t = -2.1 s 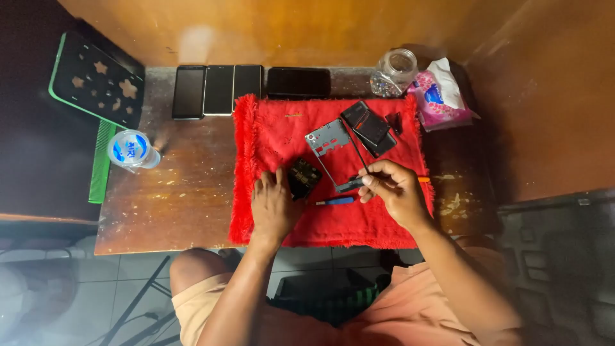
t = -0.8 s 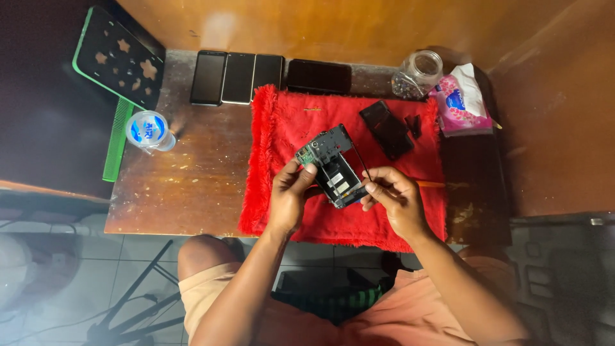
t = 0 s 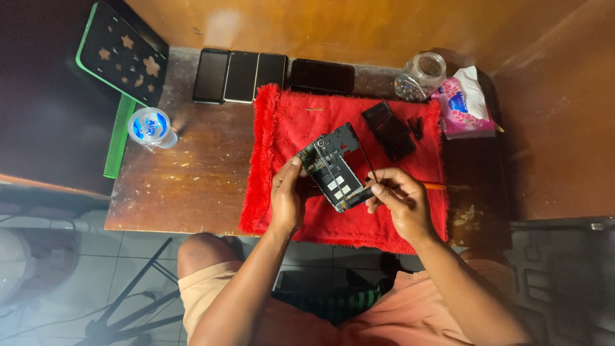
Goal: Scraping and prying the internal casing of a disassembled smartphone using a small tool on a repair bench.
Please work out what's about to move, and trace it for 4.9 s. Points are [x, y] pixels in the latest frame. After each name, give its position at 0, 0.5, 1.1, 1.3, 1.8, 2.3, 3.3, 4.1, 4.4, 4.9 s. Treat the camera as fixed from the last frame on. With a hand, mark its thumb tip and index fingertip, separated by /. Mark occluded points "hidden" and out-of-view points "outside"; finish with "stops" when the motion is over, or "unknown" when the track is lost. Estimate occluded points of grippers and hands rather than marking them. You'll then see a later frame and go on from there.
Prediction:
black smartphone body: [325, 173] [332, 167] [337, 169] [340, 169] [340, 170] [340, 170] [340, 168] [350, 181] [360, 192] [359, 193]
black phone inner casing frame: [346, 165] [344, 166] [340, 167] [341, 168] [341, 168] [341, 169] [340, 167] [350, 180] [360, 191] [359, 192]
left hand: [297, 161]/[310, 163] [315, 165]/[315, 146] [320, 170]/[319, 145] [321, 171]/[319, 146] [321, 170]/[322, 148] [323, 172]/[324, 151] [319, 169]/[324, 151] [332, 175]/[337, 164] [344, 180]/[351, 174] [344, 181]/[352, 179]

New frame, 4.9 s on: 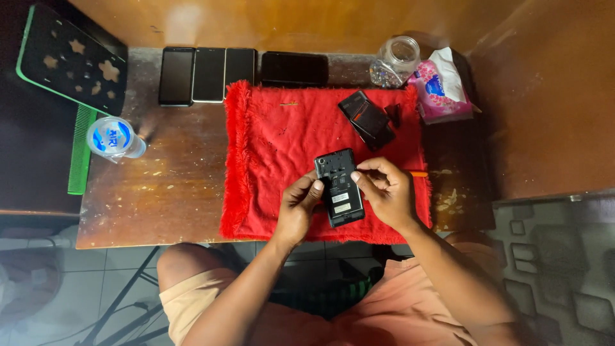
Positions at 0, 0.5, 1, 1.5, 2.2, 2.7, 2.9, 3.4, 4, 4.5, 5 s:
black smartphone body: [339, 187] [342, 199] [339, 202] [338, 202] [337, 213] [339, 217] [341, 216] [335, 209] [332, 194] [325, 175] [320, 165]
black phone inner casing frame: [339, 186] [342, 197] [339, 200] [338, 200] [337, 211] [339, 215] [341, 214] [335, 207] [332, 192] [325, 174] [320, 164]
left hand: [322, 177]/[331, 175] [330, 185]/[340, 188] [328, 190]/[336, 186] [328, 195]/[333, 188] [328, 196]/[332, 196] [331, 194]/[335, 199] [327, 191]/[329, 211] [324, 177]/[319, 206] [316, 176]/[322, 195] [315, 180]/[319, 180] [318, 179]/[317, 163]
right hand: [354, 175]/[358, 166] [360, 177]/[363, 170] [357, 186]/[357, 177] [355, 191]/[355, 180] [348, 190]/[346, 187] [350, 181]/[349, 185] [349, 180]/[350, 185] [347, 178]/[350, 191] [348, 176]/[348, 189] [338, 184]/[339, 189] [337, 186]/[335, 177]

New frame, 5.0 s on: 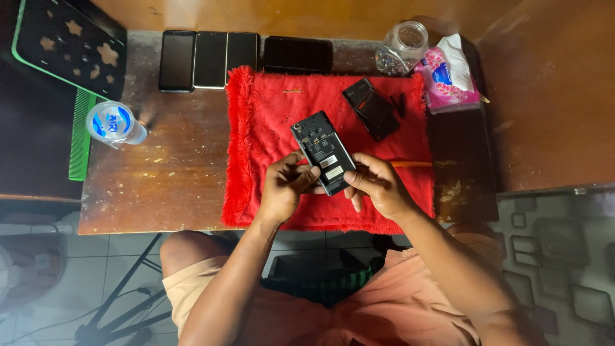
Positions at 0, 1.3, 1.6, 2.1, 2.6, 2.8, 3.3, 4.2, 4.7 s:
black smartphone body: [325, 153] [330, 143] [348, 155] [351, 161] [338, 168] [334, 173] [335, 181] [333, 179] [318, 179]
black phone inner casing frame: [325, 152] [330, 142] [348, 154] [351, 160] [338, 166] [334, 172] [336, 179] [332, 177] [318, 176]
left hand: [322, 168]/[321, 151] [336, 186]/[333, 170] [345, 196]/[344, 176] [346, 200]/[343, 190] [335, 181]/[332, 174] [343, 190]/[330, 172] [345, 192]/[330, 173] [334, 190]/[328, 155] [328, 176]/[309, 136]
right hand: [342, 175]/[339, 165] [348, 164]/[352, 179] [365, 155]/[364, 175] [367, 156]/[362, 165] [351, 173]/[352, 172] [346, 173]/[346, 170] [351, 179]/[340, 174] [355, 173]/[349, 175] [335, 184]/[341, 180]

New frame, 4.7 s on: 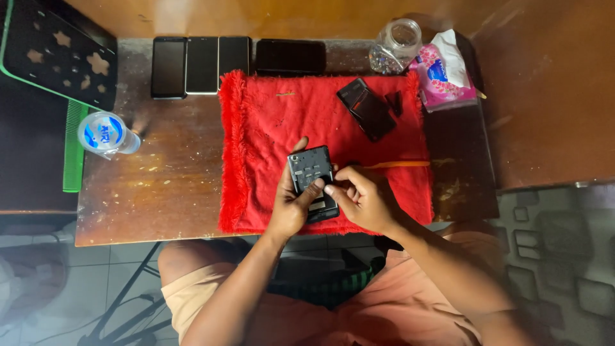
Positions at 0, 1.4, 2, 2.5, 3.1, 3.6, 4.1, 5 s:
black smartphone body: [313, 184] [281, 177] [323, 186] [325, 184] [321, 183] [313, 183] [324, 198] [327, 194]
black phone inner casing frame: [312, 181] [281, 175] [323, 186] [324, 183] [320, 182] [312, 182] [323, 196] [326, 192]
left hand: [323, 180]/[303, 140] [249, 146]/[292, 142] [314, 180]/[305, 153] [327, 193]/[310, 166] [329, 194]/[308, 173] [326, 194]/[308, 176] [329, 187]/[318, 165] [339, 198]/[326, 175]
right hand: [330, 188]/[336, 183] [337, 177]/[339, 176] [338, 191]/[335, 188] [335, 192]/[337, 192] [337, 197]/[336, 200] [335, 193]/[325, 186] [338, 184]/[334, 182] [339, 186]/[333, 186]

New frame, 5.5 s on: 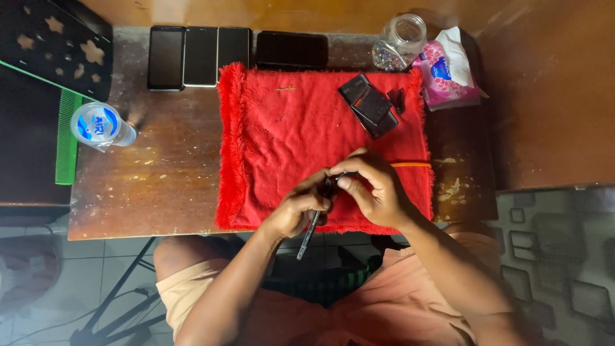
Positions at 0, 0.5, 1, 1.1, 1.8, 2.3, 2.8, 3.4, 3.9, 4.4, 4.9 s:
black smartphone body: [314, 219] [306, 218] [312, 225] [312, 226] [298, 238] [316, 225] [326, 204] [323, 205] [321, 207] stops
black phone inner casing frame: [315, 219] [307, 218] [314, 223] [314, 224] [300, 237] [318, 223] [328, 203] [325, 204] [323, 206] stops
small blue-handled screwdriver: hidden [346, 182] [343, 179] [344, 181] [340, 215] [354, 188] [361, 169] [364, 180] [360, 178] stops
left hand: [327, 205]/[339, 176] [318, 206]/[342, 187] [329, 194]/[342, 201] [330, 199]/[342, 205] [332, 212]/[334, 211] [324, 184]/[350, 217] [338, 187]/[339, 171] [327, 184]/[342, 166] [335, 186]/[352, 181] [334, 182]/[345, 196] [332, 183]/[344, 192]
right hand: [338, 177]/[330, 172] [329, 190]/[329, 179] [330, 193]/[329, 186] [331, 196]/[329, 192] [330, 217]/[323, 199] [338, 191]/[340, 189] [341, 167]/[337, 156] [340, 175]/[339, 165] [339, 176]/[340, 167] [342, 181]/[343, 171] [336, 184]/[342, 172]

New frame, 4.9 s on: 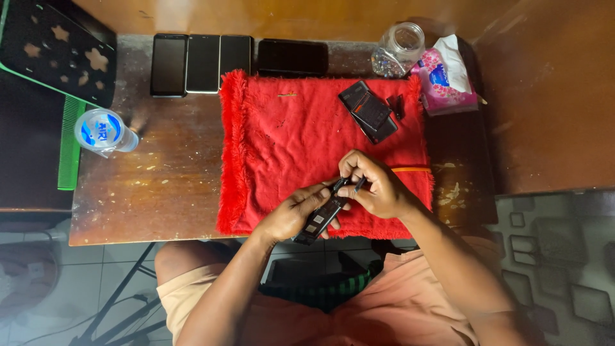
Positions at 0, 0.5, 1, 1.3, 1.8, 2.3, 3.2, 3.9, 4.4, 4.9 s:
black smartphone body: [321, 213] [323, 213] [318, 214] [313, 209] [275, 175] [294, 191] [330, 199] [326, 201] [319, 191] [303, 176]
black phone inner casing frame: [323, 212] [325, 214] [319, 215] [314, 210] [277, 175] [295, 191] [330, 197] [326, 199] [319, 189] [302, 174]
small blue-handled screwdriver: [359, 184] [366, 185] [362, 193] [356, 185] [303, 91] [328, 165] [355, 167] [364, 167] [370, 167] hidden
left hand: [334, 188]/[346, 197] [336, 201]/[348, 184] [326, 205]/[341, 189] [322, 206]/[334, 184] [281, 181]/[289, 154] [294, 186]/[290, 139] [319, 175]/[340, 158] [317, 179]/[336, 159] [298, 164]/[315, 147] [273, 159]/[278, 134]
right hand: [338, 189]/[344, 176] [346, 190]/[354, 180] [341, 195]/[352, 188] [332, 194]/[341, 181] [299, 90]/[295, 79] [303, 176]/[300, 145] [360, 162]/[352, 166] [353, 166]/[349, 172] [352, 165]/[347, 167] [331, 179]/[330, 178]

